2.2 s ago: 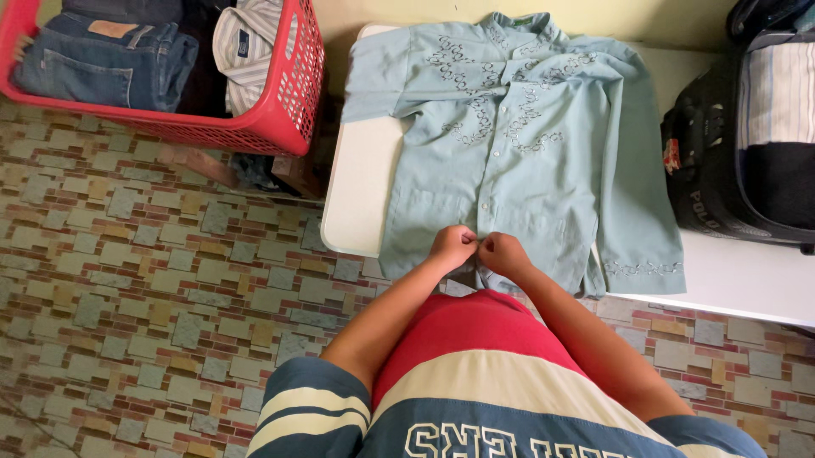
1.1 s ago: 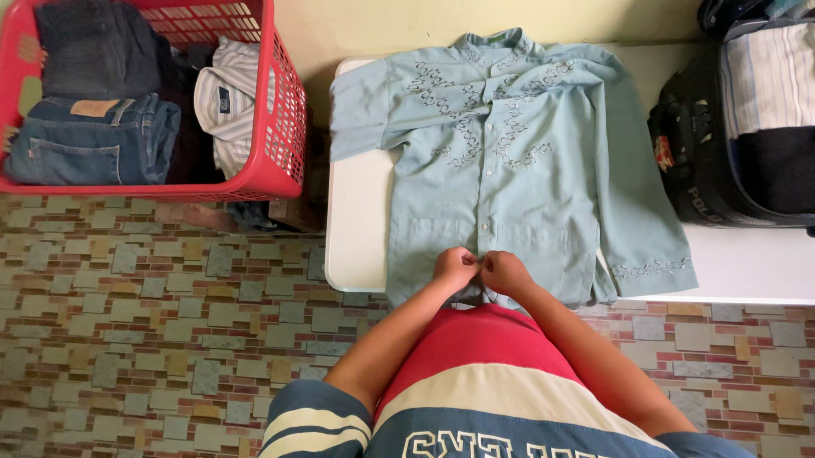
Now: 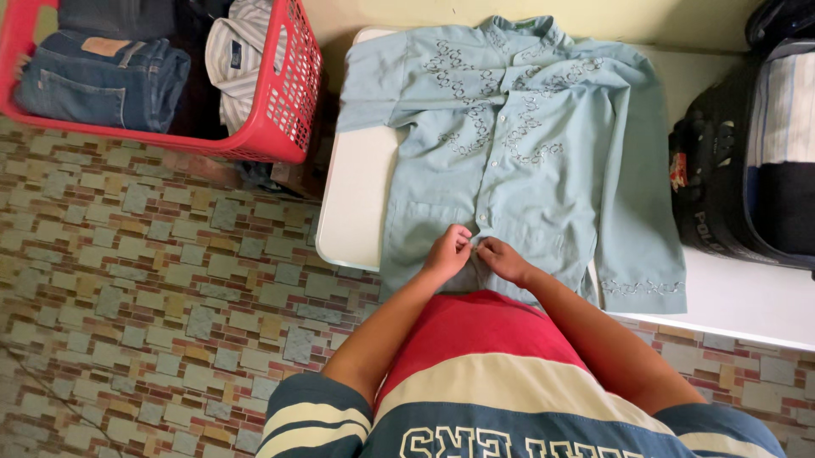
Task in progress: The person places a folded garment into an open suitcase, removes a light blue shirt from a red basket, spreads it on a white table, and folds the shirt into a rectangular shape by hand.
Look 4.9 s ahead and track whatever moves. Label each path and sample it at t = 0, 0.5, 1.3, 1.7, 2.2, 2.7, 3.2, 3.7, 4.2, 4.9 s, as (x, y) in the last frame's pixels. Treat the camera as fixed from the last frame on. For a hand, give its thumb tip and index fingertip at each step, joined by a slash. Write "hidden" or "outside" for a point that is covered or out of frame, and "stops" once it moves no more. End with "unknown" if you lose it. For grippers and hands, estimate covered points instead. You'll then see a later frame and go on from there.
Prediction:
light blue embroidered shirt: (497, 155) (496, 162) (498, 177) (500, 167) (491, 168) (458, 163) (482, 194) (495, 203) (485, 195) (490, 173)
left hand: (471, 245)/(467, 235) (452, 257)/(445, 215) (452, 289)/(450, 239) (428, 234)/(435, 194) (475, 261)/(448, 203) (404, 230)/(401, 194) (467, 245)/(444, 191) (457, 251)/(457, 193) (435, 256)/(440, 196) (435, 137)/(413, 110)
right hand: (480, 249)/(478, 253) (488, 257)/(502, 226) (479, 285)/(501, 242) (456, 261)/(488, 227) (509, 223)/(512, 212) (547, 159)/(560, 126) (582, 233)/(623, 220) (582, 230)/(603, 227) (508, 155)/(508, 129) (551, 134)/(575, 116)

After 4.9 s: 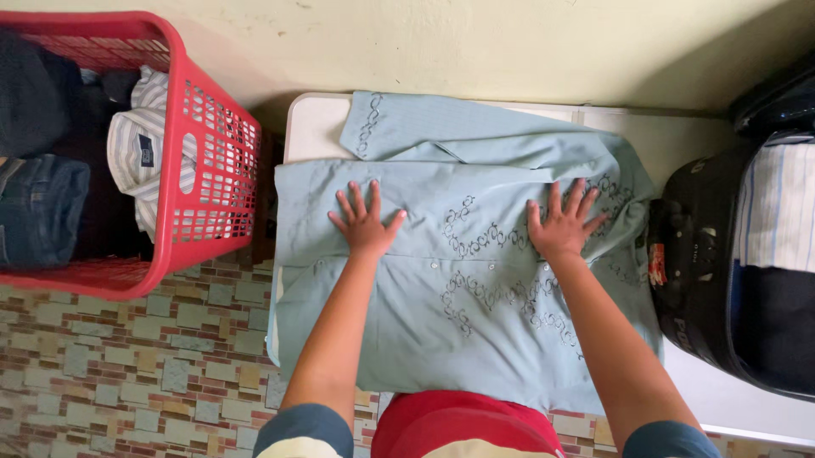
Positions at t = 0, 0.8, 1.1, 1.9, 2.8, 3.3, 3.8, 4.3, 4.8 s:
light blue embroidered shirt: (465, 252) (458, 243) (459, 248) (469, 263) (459, 287) (471, 279) (479, 281) (467, 278) (464, 270)
left hand: (401, 213)/(373, 182) (420, 286)/(393, 255) (417, 292)/(395, 258) (374, 374)/(378, 370) (339, 368)/(336, 350) (344, 361)/(345, 359) (348, 340)/(352, 341) (318, 339)/(321, 331) (313, 362)/(308, 341)
right hand: (531, 205)/(558, 180) (499, 275)/(522, 251) (501, 280)/(523, 253) (470, 385)/(459, 373) (477, 407)/(479, 396) (469, 377)/(467, 371) (483, 376)/(480, 372) (475, 394)/(468, 383) (480, 385)/(471, 375)

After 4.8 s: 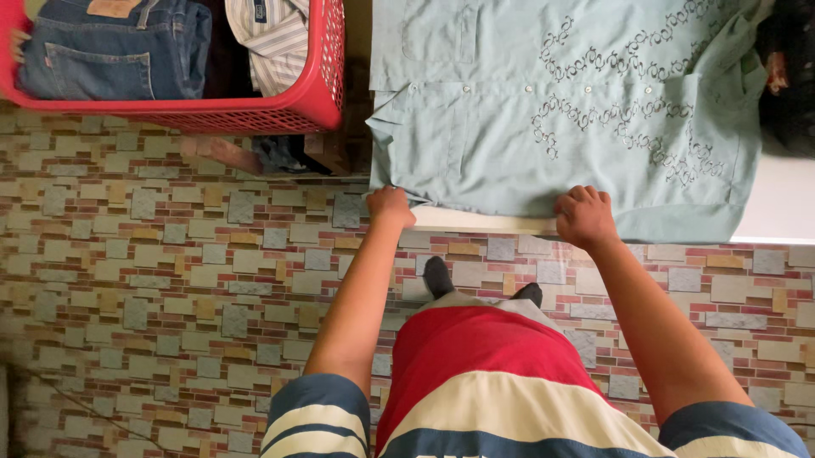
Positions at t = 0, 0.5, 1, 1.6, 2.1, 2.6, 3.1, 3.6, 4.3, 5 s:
light blue embroidered shirt: (558, 94) (564, 94) (572, 102) (566, 100) (567, 103) (550, 82) (552, 88) (567, 92) (569, 91) (569, 84)
left hand: (404, 218)/(397, 201) (412, 169)/(404, 178) (410, 178)/(405, 183) (406, 200)/(401, 218) (420, 217)/(429, 233) (387, 160)/(390, 172) (444, 190)/(445, 188) (446, 186)/(451, 181) (433, 165)/(437, 159) (421, 157)/(424, 156)
right hand: (569, 215)/(559, 208) (552, 199)/(566, 173) (456, 202)/(458, 181) (445, 216)/(443, 194) (446, 129)/(444, 105) (472, 97)/(476, 73) (466, 197)/(466, 186) (497, 191)/(488, 183) (580, 208)/(580, 205) (628, 193)/(622, 187)

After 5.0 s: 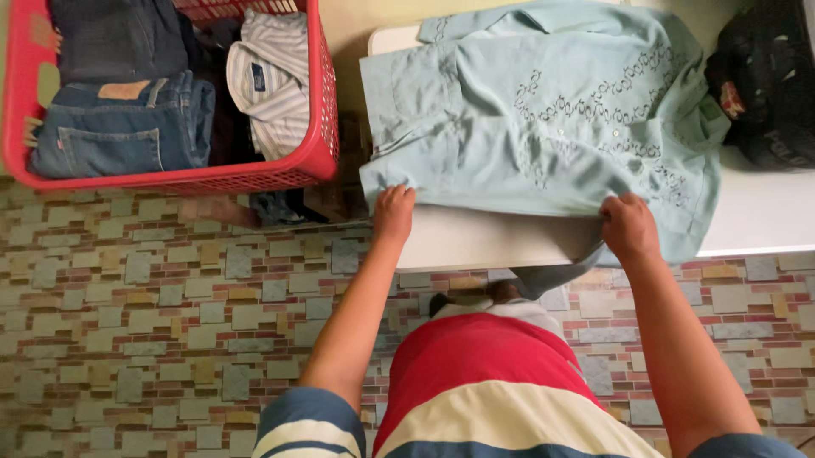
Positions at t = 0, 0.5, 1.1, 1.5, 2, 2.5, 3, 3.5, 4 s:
light blue embroidered shirt: (541, 121) (539, 130) (543, 130) (539, 133) (539, 130) (532, 123) (515, 124) (506, 113) (502, 117)
left hand: (408, 198)/(410, 197) (394, 223)/(398, 222) (389, 238)/(398, 232) (396, 218)/(400, 215) (419, 241)/(414, 223) (455, 248)/(460, 241) (450, 247)/(451, 237) (460, 244)/(460, 238) (421, 233)/(404, 244)
right hand: (610, 217)/(604, 212) (603, 238)/(607, 230) (615, 243)/(617, 229) (614, 242)/(617, 228) (589, 232)/(596, 226) (514, 146)/(516, 140) (479, 84)/(481, 79) (479, 74)/(480, 63) (421, 110)/(419, 105)

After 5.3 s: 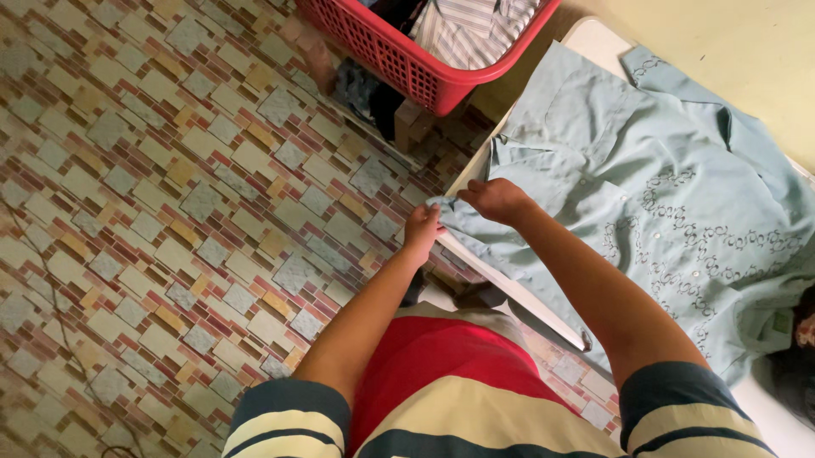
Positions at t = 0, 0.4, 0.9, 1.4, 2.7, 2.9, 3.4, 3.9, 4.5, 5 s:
light blue embroidered shirt: (630, 210) (621, 209) (623, 210) (625, 204) (649, 225) (648, 227) (645, 228) (638, 225) (636, 227) (641, 220)
left hand: (436, 205)/(437, 208) (438, 207)/(443, 206) (440, 203)/(443, 206) (440, 199)/(445, 195) (436, 174)/(439, 180) (438, 169)/(441, 172) (444, 166)/(443, 168) (433, 191)/(430, 196) (490, 249)/(492, 236) (499, 277)/(496, 264)
right hand: (477, 199)/(465, 193) (477, 202)/(456, 195) (465, 199)/(461, 196) (453, 197)/(437, 185) (598, 331)/(599, 325) (605, 336)/(607, 334) (612, 341)/(615, 340) (606, 345)/(599, 341) (589, 352)/(589, 339) (589, 334)/(592, 330)

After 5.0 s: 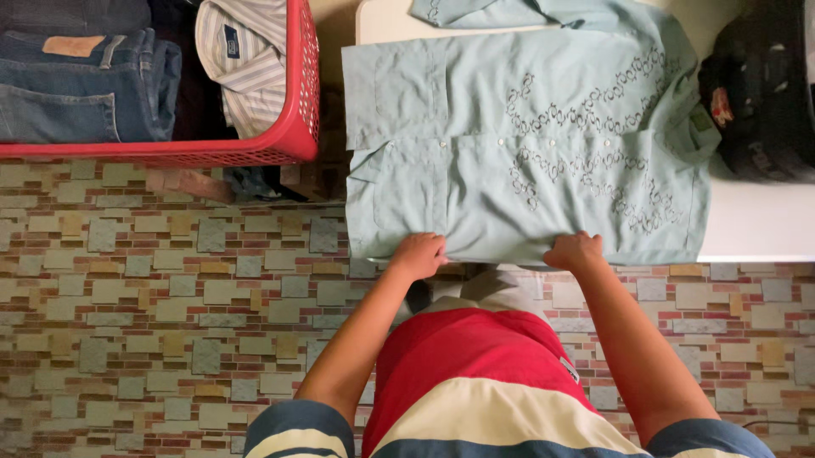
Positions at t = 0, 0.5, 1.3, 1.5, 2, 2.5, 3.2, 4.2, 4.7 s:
light blue embroidered shirt: (525, 140) (506, 163) (503, 169) (503, 170) (498, 169) (502, 168) (495, 161) (505, 170) (510, 178)
left hand: (446, 261)/(438, 252) (456, 198)/(446, 182) (493, 95)/(494, 85) (502, 76)/(493, 77) (488, 79)/(472, 73) (406, 69)/(401, 64) (408, 97)/(391, 74) (444, 135)/(427, 105) (459, 173)/(448, 143)
right hand: (556, 255)/(558, 248) (537, 106)/(527, 92) (520, 84)/(518, 72) (515, 78)/(510, 65) (518, 66)/(516, 63) (524, 69)/(527, 64) (512, 91)/(528, 67) (511, 105)/(529, 84) (626, 213)/(648, 203)

